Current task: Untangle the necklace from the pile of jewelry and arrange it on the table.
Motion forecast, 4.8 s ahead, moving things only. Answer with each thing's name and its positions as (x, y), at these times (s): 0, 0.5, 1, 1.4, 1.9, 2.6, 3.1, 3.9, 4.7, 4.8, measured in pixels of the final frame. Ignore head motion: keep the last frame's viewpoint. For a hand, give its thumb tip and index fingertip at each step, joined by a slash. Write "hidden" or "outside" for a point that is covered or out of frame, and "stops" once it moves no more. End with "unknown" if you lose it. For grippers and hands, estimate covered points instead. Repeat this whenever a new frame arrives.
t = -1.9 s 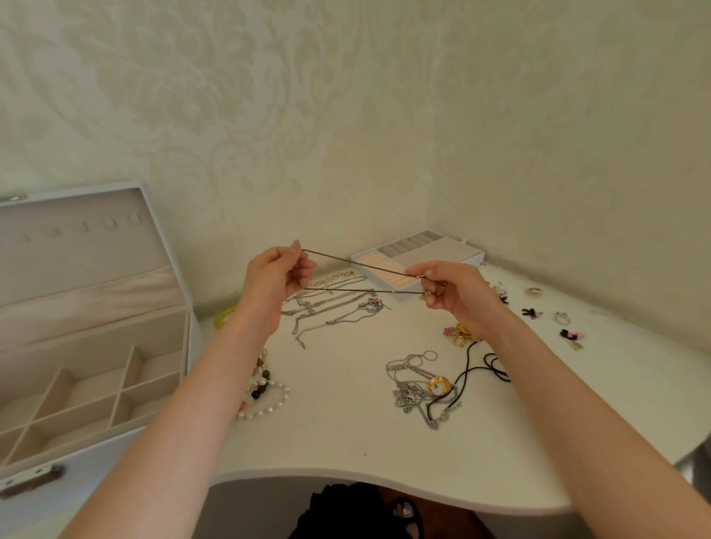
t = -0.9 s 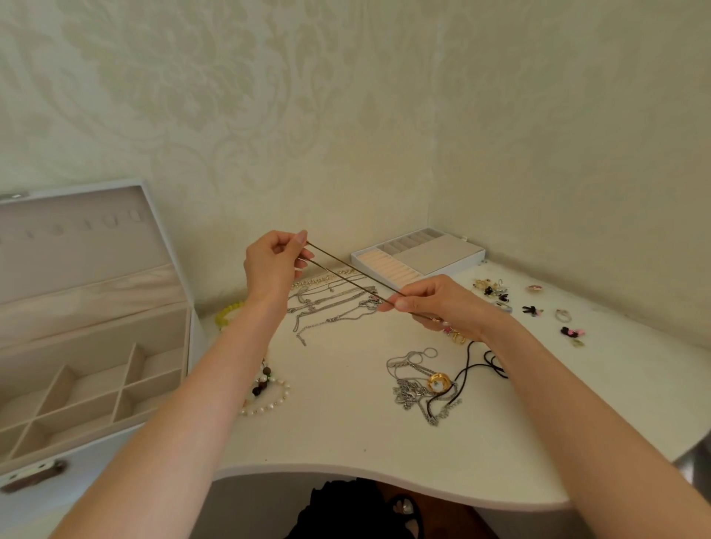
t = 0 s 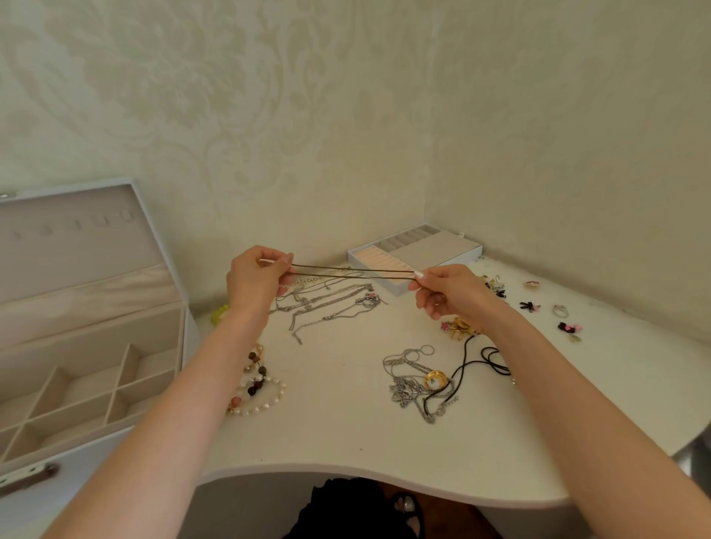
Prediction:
thin dark cord necklace with gold clasp: (353, 272) (348, 304) (338, 328) (338, 330) (304, 356) stops
chunky gold ring: (435, 380) (435, 380) (435, 380) (435, 380) (435, 380) (434, 378) (451, 351) (477, 309) stops
silver chain necklace with feather pendant: (410, 383) (410, 383) (410, 383) (410, 383) (410, 383) (410, 383) (410, 383) (407, 379) (397, 380) (394, 379)
left hand: (289, 255)/(287, 257) (297, 315)/(290, 320) (297, 334)/(287, 337) (296, 337)/(286, 331) (387, 339)/(376, 334) (404, 359)/(400, 351) (404, 370)/(415, 349) (390, 338)/(399, 332) (351, 312)/(362, 321) (342, 311)/(353, 318)
right hand: (417, 276)/(408, 291) (420, 282)/(411, 275) (406, 300)/(397, 300) (401, 295)/(399, 299) (398, 324)/(397, 320) (429, 395)/(425, 377) (436, 336)/(443, 332) (398, 352)/(402, 348) (388, 382)/(387, 365) (387, 375)/(387, 361)

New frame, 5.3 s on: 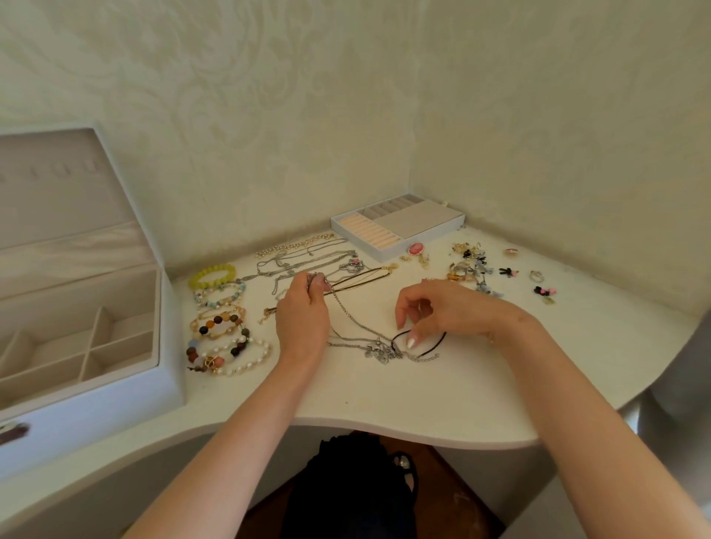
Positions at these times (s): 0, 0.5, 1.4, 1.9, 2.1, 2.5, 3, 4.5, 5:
silver chain necklace with feather pendant: (368, 341) (366, 336) (368, 338) (369, 339) (369, 339) (369, 337) (369, 336) (374, 336) (394, 337)
black cord necklace with silver bow pendant: (421, 340) (426, 313) (442, 308) stops
left hand: (314, 273)/(326, 287) (312, 278)/(326, 290) (359, 282)/(381, 289) (358, 281)/(353, 288) (366, 289)/(353, 300) (372, 293)/(378, 294) (361, 280)/(363, 291) (348, 289)/(349, 293) (371, 319)/(367, 318)
right hand: (401, 347)/(399, 330) (426, 287)/(425, 286) (370, 306)/(358, 285) (359, 300)/(360, 294) (366, 296)/(364, 294) (368, 287)/(370, 286) (366, 295)/(370, 292) (386, 275)/(393, 283) (412, 247)/(415, 255)

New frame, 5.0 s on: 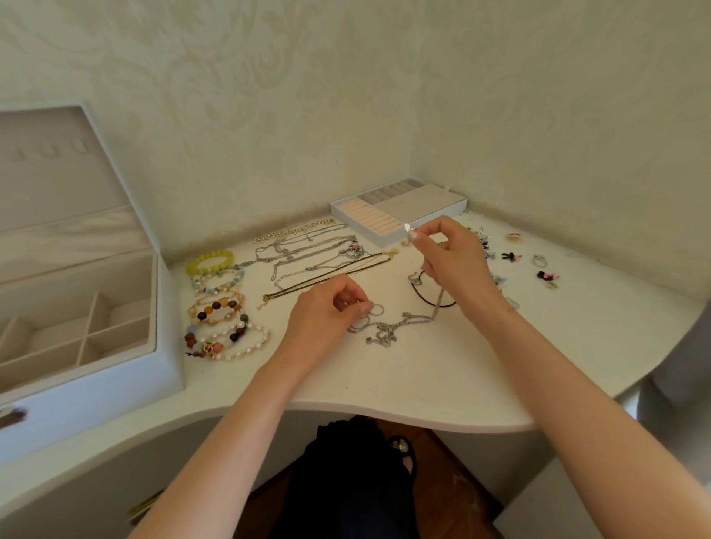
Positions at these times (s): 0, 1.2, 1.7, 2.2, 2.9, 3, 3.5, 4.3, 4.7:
silver chain necklace with feather pendant: (394, 322) (396, 306) (387, 315) (399, 304) (380, 301) (375, 300) (387, 303) (369, 305) (371, 298)
left hand: (370, 304)/(367, 303) (407, 293)/(400, 280) (383, 264)/(386, 273) (416, 297)/(413, 302) (386, 277)/(387, 287) (379, 269)/(379, 281) (360, 232)/(350, 265) (362, 253)/(378, 210) (366, 229)/(376, 205)
right hand: (413, 230)/(416, 239) (416, 223)/(414, 236) (425, 218)/(421, 229) (419, 220)/(415, 231) (442, 212)/(437, 223) (441, 215)/(437, 227) (440, 218)/(438, 231) (377, 306)/(385, 311) (380, 244)/(389, 257)

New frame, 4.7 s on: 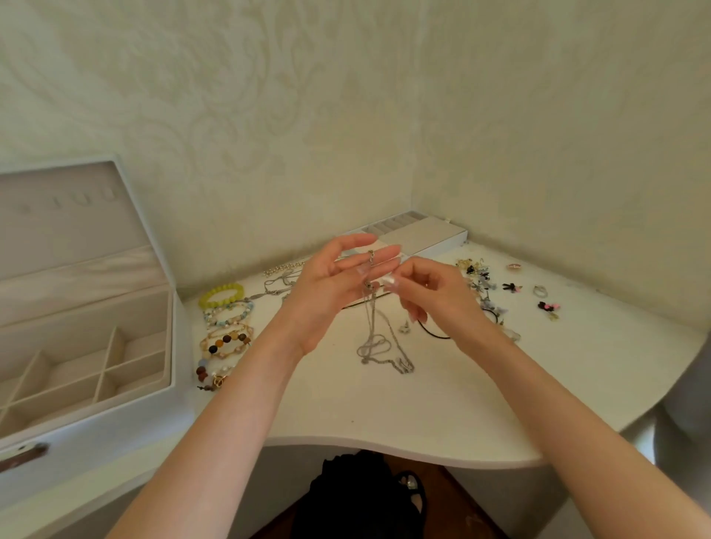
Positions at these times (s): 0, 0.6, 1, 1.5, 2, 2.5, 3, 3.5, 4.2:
silver chain necklace with feather pendant: (375, 331) (378, 327) (370, 316) (351, 257) (347, 266) (339, 255) (356, 274) (370, 307) (327, 336)
left hand: (370, 266)/(378, 243) (370, 273)/(381, 253) (372, 241)/(370, 259) (371, 279)/(382, 312) (360, 295)/(377, 306) (358, 289)/(372, 304) (319, 307)/(325, 308) (335, 320)/(339, 320) (294, 310)/(315, 301)
right hand: (383, 279)/(392, 292) (388, 260)/(405, 265) (371, 216)/(367, 210) (361, 164)/(360, 154) (359, 170)/(361, 159) (345, 157)/(343, 144) (429, 221)/(420, 212) (431, 245)/(417, 246) (340, 308)/(334, 297)

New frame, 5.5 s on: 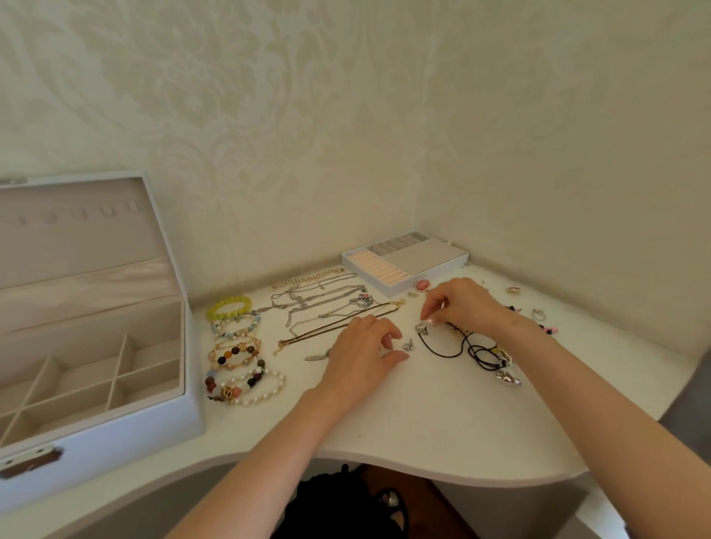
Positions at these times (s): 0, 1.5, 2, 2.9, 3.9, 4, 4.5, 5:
black cord necklace with silver bow pendant: (465, 346) (482, 339) (486, 309) (453, 292) (398, 341) (390, 346) (370, 364) (376, 365)
left hand: (407, 348)/(402, 332) (441, 292)/(435, 291) (410, 285)/(407, 291) (424, 327)/(420, 330) (364, 368)/(357, 368) (349, 370)/(343, 369) (329, 368)/(322, 364) (332, 376)/(327, 366)
right hand: (427, 324)/(422, 319) (438, 285)/(441, 287) (454, 289)/(484, 308) (447, 257)/(441, 263) (425, 288)/(416, 284) (424, 308)/(414, 305) (405, 345)/(398, 343) (422, 343)/(413, 341)

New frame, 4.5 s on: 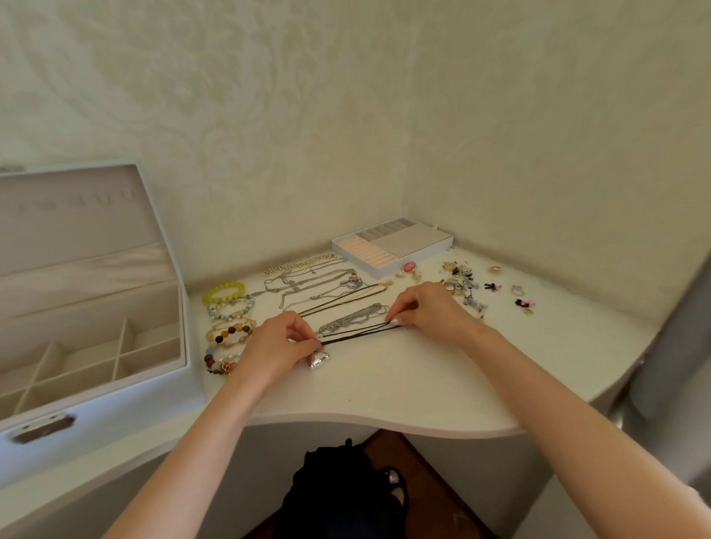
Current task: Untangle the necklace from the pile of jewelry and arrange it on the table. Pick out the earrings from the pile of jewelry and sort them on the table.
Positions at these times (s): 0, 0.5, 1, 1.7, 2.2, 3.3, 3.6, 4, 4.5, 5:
left hand: (321, 343)/(315, 339) (324, 349)/(319, 340) (324, 344)/(314, 328) (327, 312)/(316, 314) (329, 309)/(323, 310) (428, 340)/(421, 319) (449, 326)/(419, 280) (440, 289)/(434, 290) (393, 272)/(405, 255) (406, 285)/(427, 279)
right hand: (393, 321)/(386, 319) (408, 319)/(400, 317) (385, 325)/(382, 315) (377, 300)/(374, 296) (370, 300)/(369, 298) (444, 286)/(437, 284) (450, 277)/(435, 276) (427, 269)/(406, 270) (415, 273)/(409, 273) (432, 274)/(431, 277)

